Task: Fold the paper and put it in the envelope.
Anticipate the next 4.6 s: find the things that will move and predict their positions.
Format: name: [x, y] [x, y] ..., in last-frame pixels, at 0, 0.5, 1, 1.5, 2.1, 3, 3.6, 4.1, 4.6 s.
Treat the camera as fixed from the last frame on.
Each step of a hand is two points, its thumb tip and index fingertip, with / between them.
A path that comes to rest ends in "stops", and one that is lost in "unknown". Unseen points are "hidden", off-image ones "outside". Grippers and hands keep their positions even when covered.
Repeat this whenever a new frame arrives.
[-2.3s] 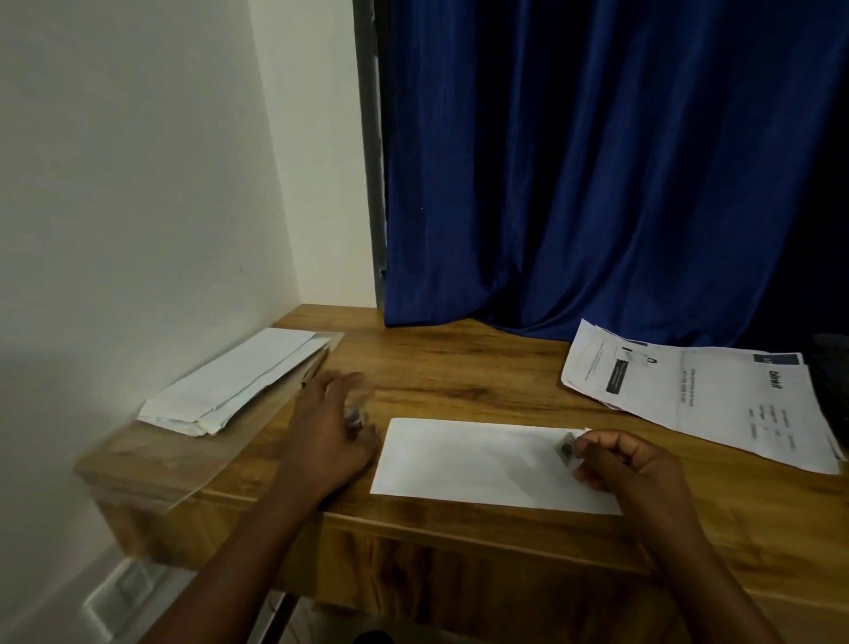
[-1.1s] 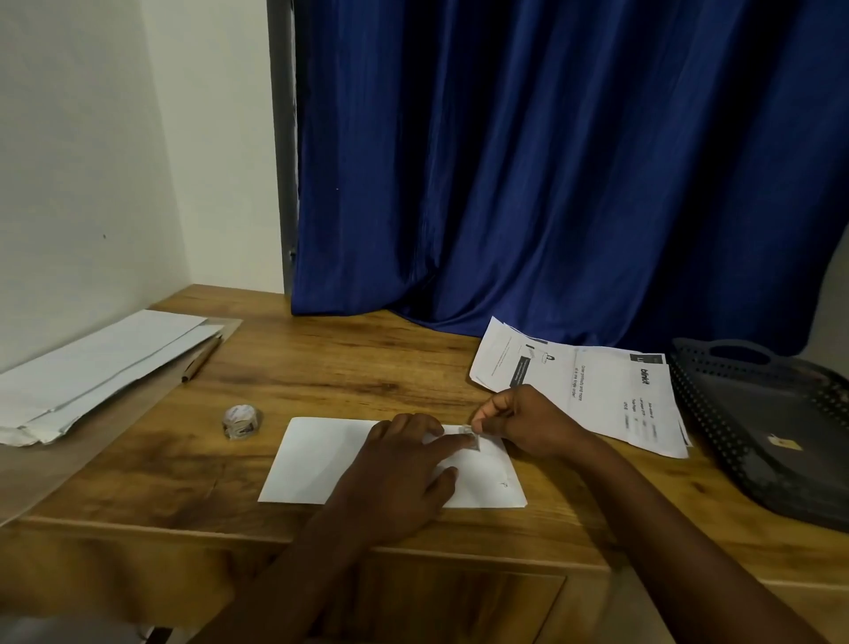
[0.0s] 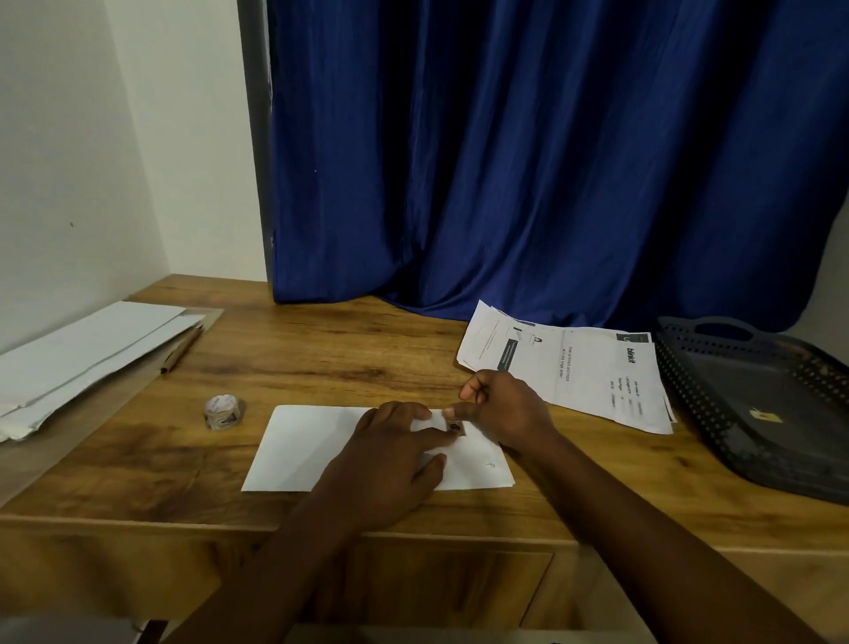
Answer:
white envelope: [379, 447] [379, 447] [379, 447] [379, 447] [414, 447] [828, 366] [779, 411] stops
small stamp sticker: [455, 426] [454, 426] [455, 429] [454, 427] [489, 437] outside hidden hidden hidden
left hand: [446, 453]/[456, 424] [446, 455]/[451, 427] [448, 454]/[453, 426] [454, 455]/[436, 385] [470, 469]/[452, 382] [550, 469]/[518, 413] [538, 464]/[520, 416] [537, 463]/[516, 414] [526, 451]/[487, 382]
right hand: [441, 408]/[465, 399] [442, 402]/[465, 393] [450, 426]/[462, 393] [432, 432]/[439, 386] [454, 429]/[461, 428] outside [817, 431]/outside [595, 380]/[603, 356] [496, 384]/[518, 354]

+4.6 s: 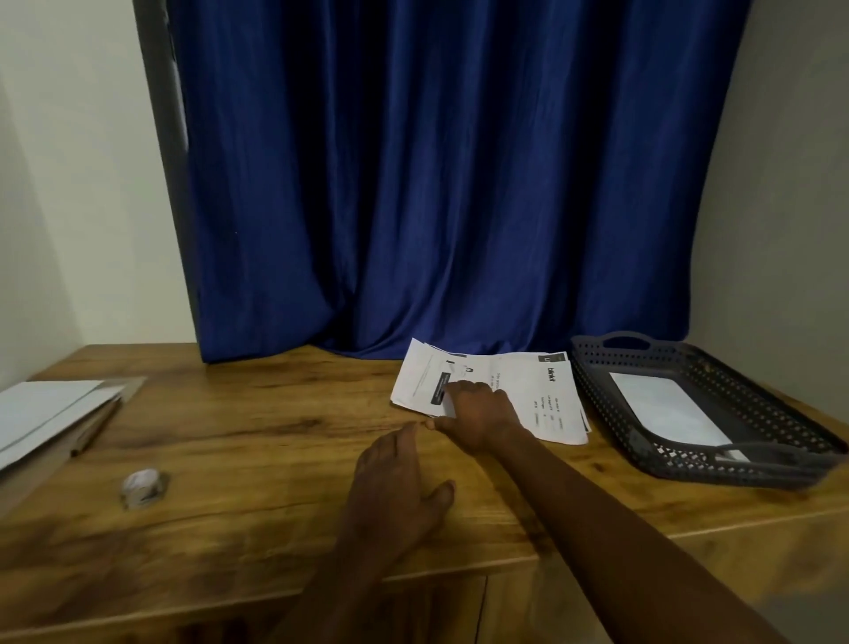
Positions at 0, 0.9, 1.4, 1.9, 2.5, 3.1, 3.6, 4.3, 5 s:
printed white paper sheet: [494, 389] [463, 473] [384, 506] [380, 510] [380, 510] [380, 510] [378, 510] [379, 446] [379, 507]
left hand: [456, 480]/[417, 418] [314, 418]/[329, 422] [282, 476]/[285, 447] [314, 493]/[314, 443] [325, 487]/[317, 442] [331, 483]/[315, 443] [241, 431]/[254, 417] [283, 446]/[287, 428] [339, 506]/[339, 453]
right hand: [429, 418]/[449, 386] [397, 517]/[387, 512] [296, 509]/[290, 502] [308, 482]/[332, 448] [351, 473]/[380, 427] [420, 479]/[433, 441] [306, 609]/[303, 509] [439, 452]/[428, 442] [413, 460]/[425, 414]

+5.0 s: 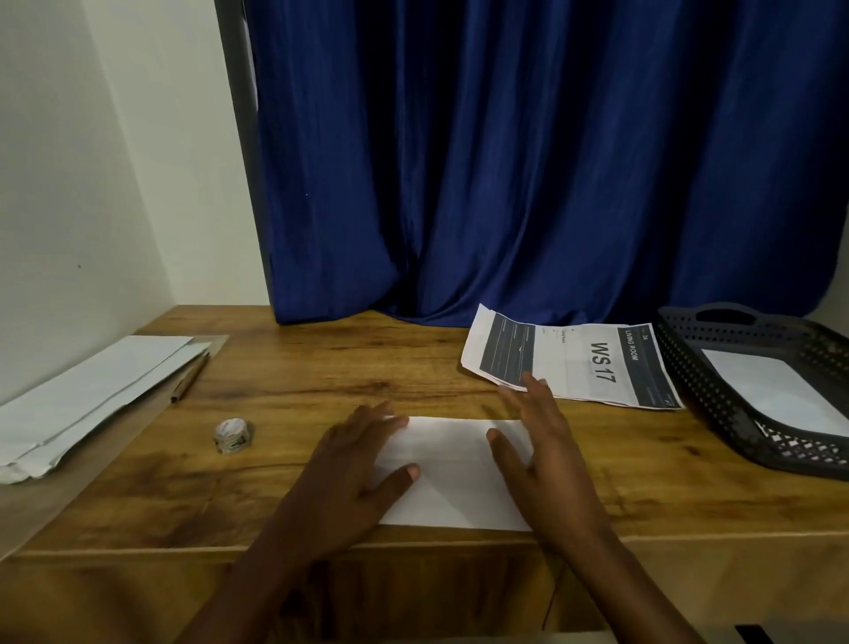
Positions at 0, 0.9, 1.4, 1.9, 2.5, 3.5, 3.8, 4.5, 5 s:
printed white paper sheet: [454, 471] [454, 472] [458, 489] [456, 444] [447, 449] [445, 445] [427, 443] [430, 434] [430, 434]
left hand: [415, 467]/[412, 416] [424, 484]/[415, 418] [425, 563]/[435, 492] [405, 451]/[374, 381] [422, 464]/[416, 405] [411, 458]/[419, 427] [399, 444]/[413, 415] [366, 414]/[374, 407] [335, 409]/[346, 382]
right hand: [489, 428]/[501, 382] [484, 459]/[502, 402] [505, 552]/[485, 496] [502, 447]/[531, 377] [471, 437]/[476, 390] [457, 477]/[463, 406] [442, 441]/[420, 418] [412, 401]/[426, 399] [399, 399]/[435, 396]

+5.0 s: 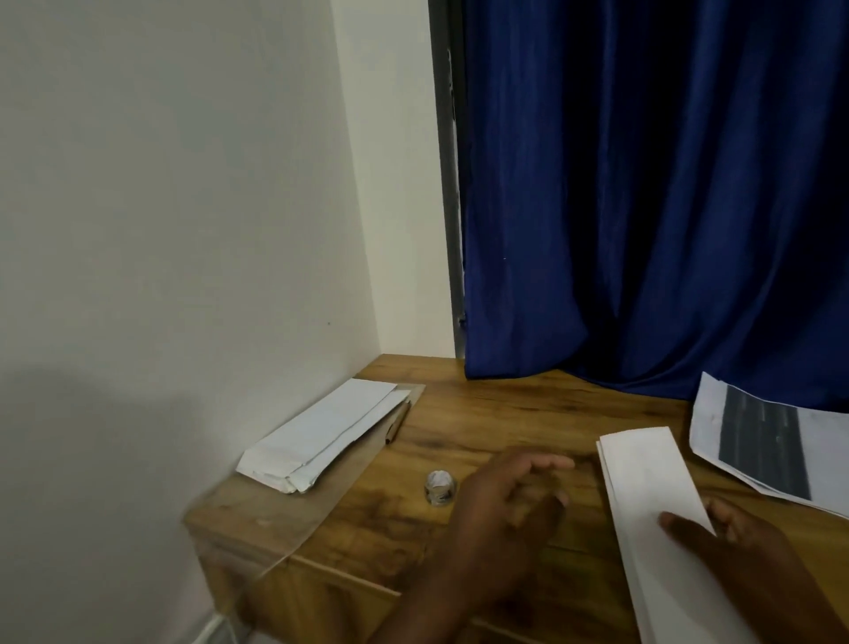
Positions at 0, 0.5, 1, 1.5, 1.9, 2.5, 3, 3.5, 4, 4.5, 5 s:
printed white paper sheet: [666, 538] [660, 536] [658, 535] [678, 557] outside stops
white envelope: [322, 424] [322, 424] [335, 419] [350, 280] [598, 445] [659, 515] [625, 504] [615, 499] [619, 506] [641, 498] [632, 503]
left hand: [562, 489]/[574, 461] [340, 418]/[323, 402] [325, 427]/[311, 429] [306, 318]/[319, 343] [597, 493]/[584, 476] outside/[739, 479] [745, 633]/[719, 465] [745, 635]/[724, 473] [741, 635]/[726, 470] [720, 637]/[727, 473] [721, 637]/[720, 465]
right hand: [640, 492]/[666, 488] [619, 501]/[656, 495] [632, 504]/[656, 496] [630, 512]/[679, 474] [757, 468]/[707, 512] [734, 521]/[750, 528] [755, 545]/[764, 552] [727, 563]/[728, 550] [698, 511]/[722, 520] [715, 535]/[751, 533] [705, 569]/[708, 534]

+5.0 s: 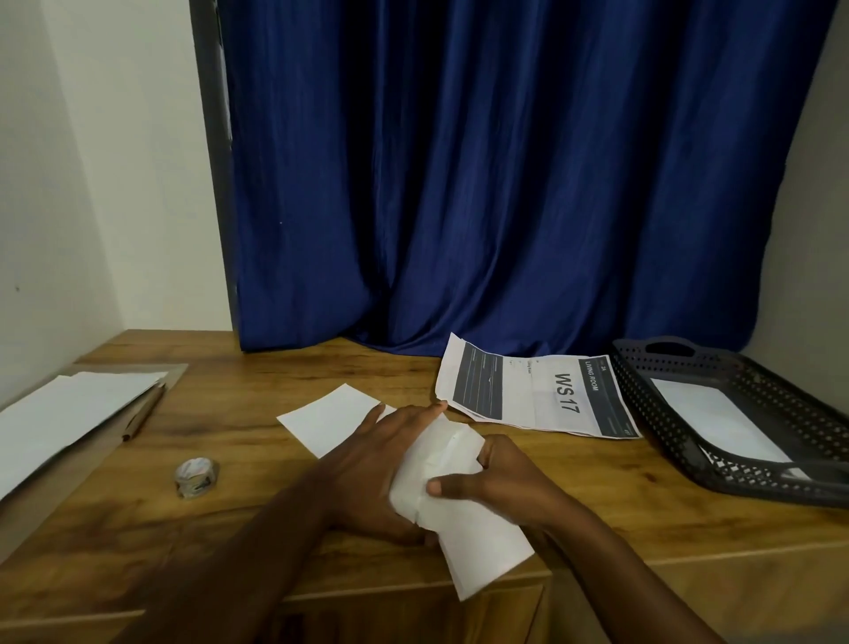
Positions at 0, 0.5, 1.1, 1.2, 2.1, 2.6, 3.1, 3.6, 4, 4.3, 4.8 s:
printed white paper sheet: [478, 542] [478, 542] [478, 542] [478, 542] [608, 510] [562, 483] [533, 474] [513, 462] [503, 435] hidden hidden
white envelope: [381, 447] [385, 454] [390, 464] [389, 462] [382, 465] [385, 466] [372, 470] [375, 468] [377, 472] [383, 476] [375, 487]
left hand: [437, 532]/[443, 405] [461, 523]/[466, 398] [497, 535]/[494, 413] [494, 534]/[492, 417] [489, 521]/[473, 406] [486, 522]/[474, 411] [485, 517]/[468, 410] [487, 516]/[471, 411] [486, 521]/[474, 415] [493, 518]/[473, 411] [467, 492]/[467, 442]
right hand: [428, 486]/[434, 458] [493, 448]/[496, 456] [483, 469]/[512, 432] [482, 471]/[518, 434] [572, 477]/[554, 459] [490, 455]/[512, 413] [564, 475]/[587, 436] [532, 465]/[532, 488] [474, 461]/[464, 470] [488, 450]/[480, 453] [513, 481]/[491, 463]

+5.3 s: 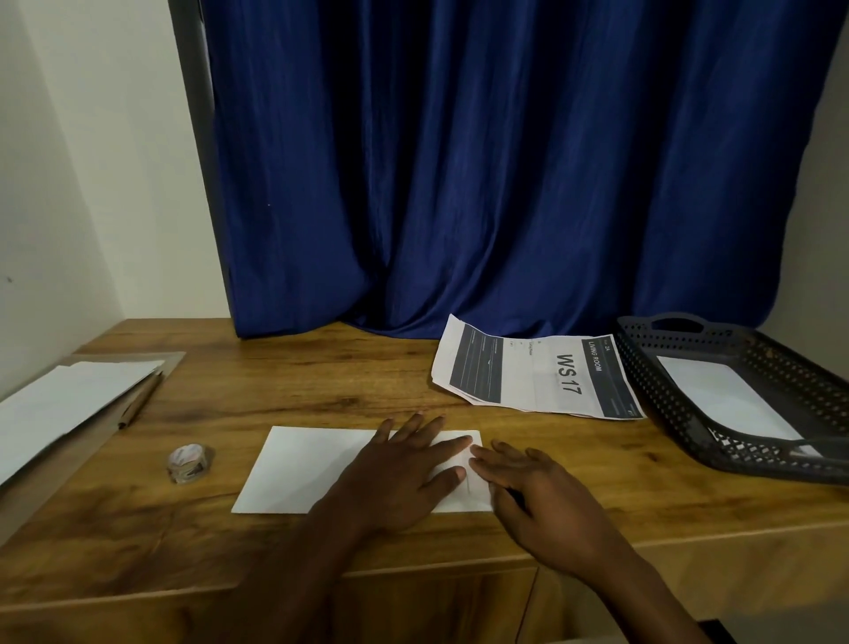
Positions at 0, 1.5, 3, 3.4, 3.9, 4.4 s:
small tape roll: [188, 463] [188, 463] [188, 463] [188, 463] [176, 456] [395, 430]
white envelope: [365, 470] [397, 536] [368, 478] [360, 480] stops
left hand: [462, 470]/[470, 432] [333, 591]/[342, 497] [285, 464]/[274, 424] [188, 465]/[147, 420] [197, 455]/[169, 427] [408, 442]/[394, 412]
right hand: [492, 485]/[464, 454] [503, 572]/[482, 518] [473, 449]/[469, 444] [468, 451]/[467, 435] [464, 453]/[463, 435] [440, 479]/[431, 451]

